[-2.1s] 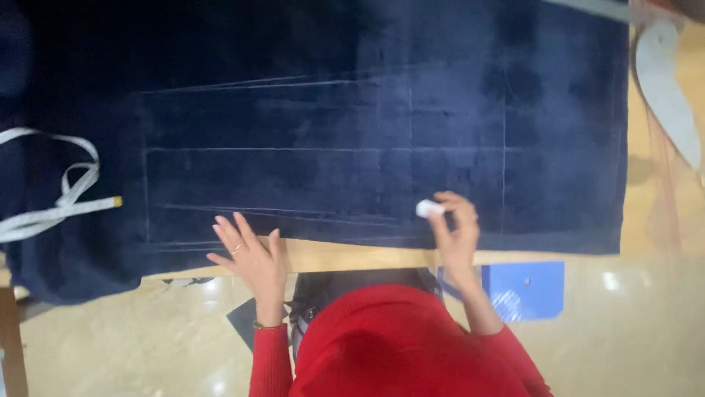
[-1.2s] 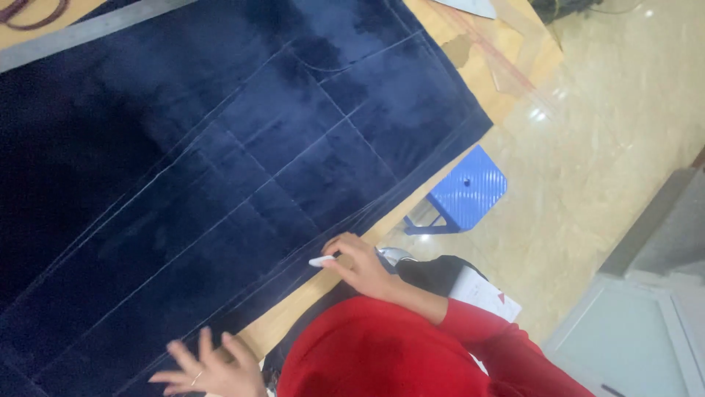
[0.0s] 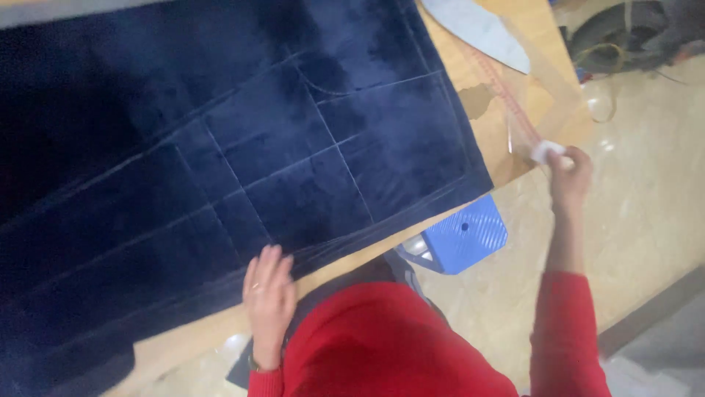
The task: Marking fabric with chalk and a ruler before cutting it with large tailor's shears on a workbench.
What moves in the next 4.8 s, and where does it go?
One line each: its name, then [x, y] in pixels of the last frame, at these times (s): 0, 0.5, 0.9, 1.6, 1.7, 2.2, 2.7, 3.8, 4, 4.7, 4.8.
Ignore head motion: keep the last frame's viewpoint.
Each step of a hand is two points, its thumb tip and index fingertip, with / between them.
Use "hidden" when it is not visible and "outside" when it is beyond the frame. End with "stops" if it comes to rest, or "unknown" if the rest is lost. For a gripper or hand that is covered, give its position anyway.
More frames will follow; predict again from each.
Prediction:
white tailor's chalk: [548, 152] [408, 251] [445, 226] [579, 183] [589, 184] [498, 205] [509, 149] [467, 183] [461, 187] [406, 214] [392, 222]
clear ruler with red markings: [509, 101] [509, 101] [509, 101] [508, 104] [511, 109] [372, 267] [376, 262] [356, 269] [351, 269] [351, 254] [352, 253]
left hand: [283, 278]/[291, 259] [398, 253]/[398, 246] [399, 257]/[405, 245] [379, 276]/[383, 264] [381, 275]/[384, 264] [328, 281]/[326, 264] [331, 299]/[326, 297] [337, 278]/[332, 279] [333, 278]/[337, 280] [329, 263]/[337, 275] [330, 260]/[339, 272]
right hand: [552, 152]/[565, 148] [408, 252]/[406, 249] [452, 219]/[450, 209] [585, 182]/[573, 186] [594, 182]/[583, 184] [500, 206]/[497, 201] [512, 150]/[516, 147] [471, 178]/[478, 183] [465, 181]/[474, 187] [409, 211]/[414, 215] [391, 221]/[397, 224]

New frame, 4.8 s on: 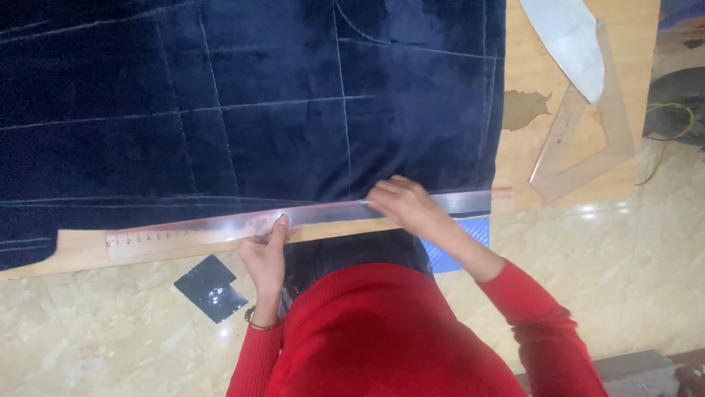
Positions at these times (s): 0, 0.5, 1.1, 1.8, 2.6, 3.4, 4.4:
white tailor's chalk: [367, 202] [472, 179] [409, 199] [370, 201] [375, 173] [293, 203] [397, 259]
clear ruler with red markings: [313, 218] [290, 248] [278, 224] [261, 219] [254, 236] [207, 216] [295, 230]
left hand: [286, 217]/[292, 233] [253, 249]/[244, 248] [248, 229]/[245, 232] [245, 214]/[245, 215] [227, 235]/[209, 236] [206, 208]/[188, 210] [296, 231]/[286, 229]
right hand: [366, 201]/[372, 206] [472, 183]/[478, 177] [417, 198]/[419, 201] [380, 201]/[382, 207] [381, 177]/[390, 174] [313, 200]/[315, 205] [403, 264]/[407, 257]

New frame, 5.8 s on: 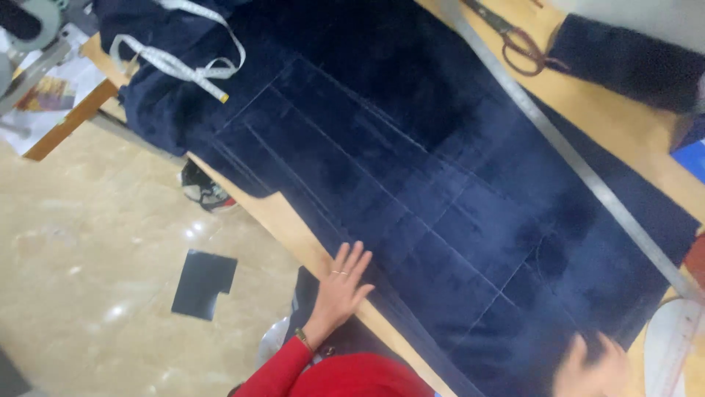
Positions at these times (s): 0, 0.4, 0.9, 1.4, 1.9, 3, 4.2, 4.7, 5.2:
large tailor's shears: [507, 31] [507, 31] [507, 31] [492, 110] [468, 236] outside outside outside outside
left hand: [372, 284]/[368, 253] [282, 196]/[271, 167] [280, 195]/[276, 176] [277, 190]/[276, 172] [279, 188]/[274, 168] outside outside outside outside
right hand: [578, 334]/[600, 334] [489, 126]/[503, 108] [518, 89]/[541, 70] unknown

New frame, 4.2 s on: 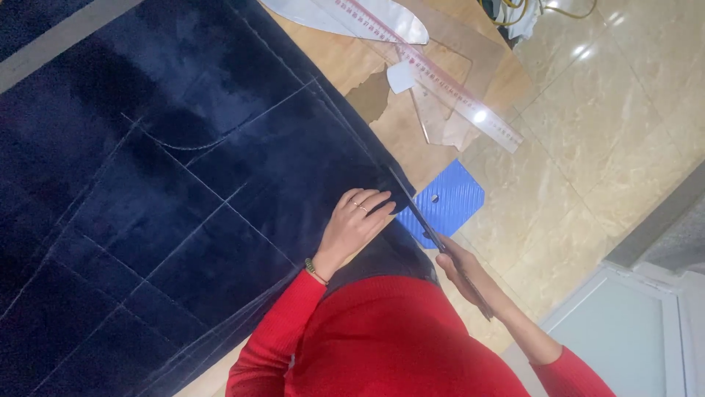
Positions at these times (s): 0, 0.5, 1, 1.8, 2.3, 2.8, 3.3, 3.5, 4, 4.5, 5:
large tailor's shears: [441, 245] [427, 225] [419, 215] [422, 212] [424, 212] [406, 198] [403, 190] [407, 189] [389, 168] [394, 170] [398, 167]
left hand: [387, 213]/[396, 205] [389, 219]/[395, 209] [388, 219]/[394, 209] [389, 216]/[393, 205] [383, 212]/[391, 205] [382, 215]/[389, 211] [383, 215]/[389, 210] [383, 215]/[388, 211] stops
right hand: [427, 244]/[427, 226] [421, 230]/[415, 210] [414, 225]/[409, 201] [414, 219]/[405, 203] [420, 220]/[414, 207] [391, 199]/[388, 186] [396, 193]/[392, 195] [402, 197]/[399, 209] [381, 172]/[378, 177] [387, 174]/[388, 174] [393, 175]/[395, 183]

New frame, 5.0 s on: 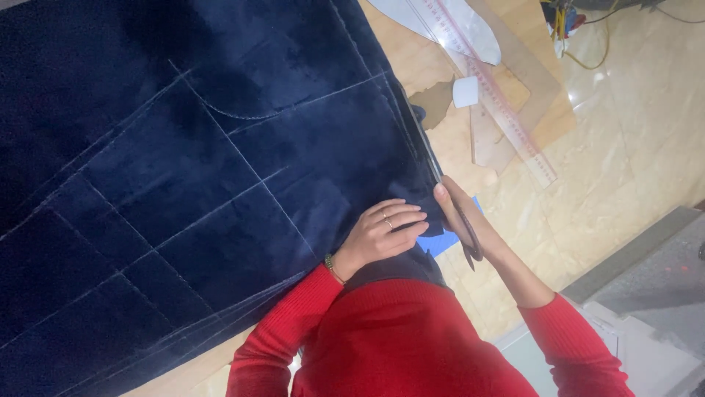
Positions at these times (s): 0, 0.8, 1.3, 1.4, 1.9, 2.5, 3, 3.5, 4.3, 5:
large tailor's shears: [438, 179] [431, 158] [426, 147] [425, 145] [454, 145] [486, 169] [529, 180] [552, 169] [488, 178] [478, 175]
narrow tapered navy fabric strip: [420, 115] [420, 115] [420, 115] [420, 115] [432, 126] [435, 127] [424, 122] stops
left hand: [421, 229]/[433, 228] [421, 228]/[432, 230] [422, 231]/[431, 231] [422, 232]/[432, 231] [408, 214]/[419, 209] [406, 268]/[412, 255] [384, 277]/[383, 259] [420, 241]/[425, 232] [430, 214]/[438, 221] [432, 216]/[435, 220]
right hand: [435, 186]/[429, 193] [427, 158]/[425, 167] [425, 151]/[418, 154] [424, 148]/[415, 151] [461, 147]/[435, 158] [484, 185]/[454, 186] [532, 200]/[523, 193] [569, 174]/[571, 184] [508, 189]/[466, 177] [495, 182]/[467, 175]

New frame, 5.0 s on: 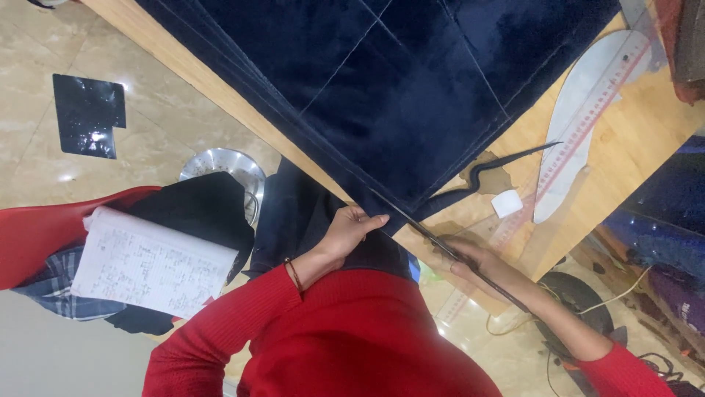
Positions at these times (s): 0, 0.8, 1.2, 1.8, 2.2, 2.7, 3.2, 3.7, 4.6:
large tailor's shears: [441, 245] [418, 231] [392, 218] [362, 198] [358, 197] [337, 173] [311, 148] [318, 146] [271, 109]
left hand: [396, 212]/[391, 219] [385, 221]/[389, 218] [389, 223]/[393, 219] [385, 235]/[388, 229] [380, 235]/[381, 232] [373, 232]/[367, 229] [369, 227]/[363, 224] [334, 200]/[321, 198] [277, 133]/[266, 133]
right hand: [444, 261]/[432, 237] [414, 240]/[404, 227] [387, 222]/[377, 223] [350, 204]/[361, 194] [357, 200]/[361, 224] [335, 178]/[341, 200] [307, 150]/[316, 177] [317, 152]/[324, 176] [242, 103]/[283, 114]

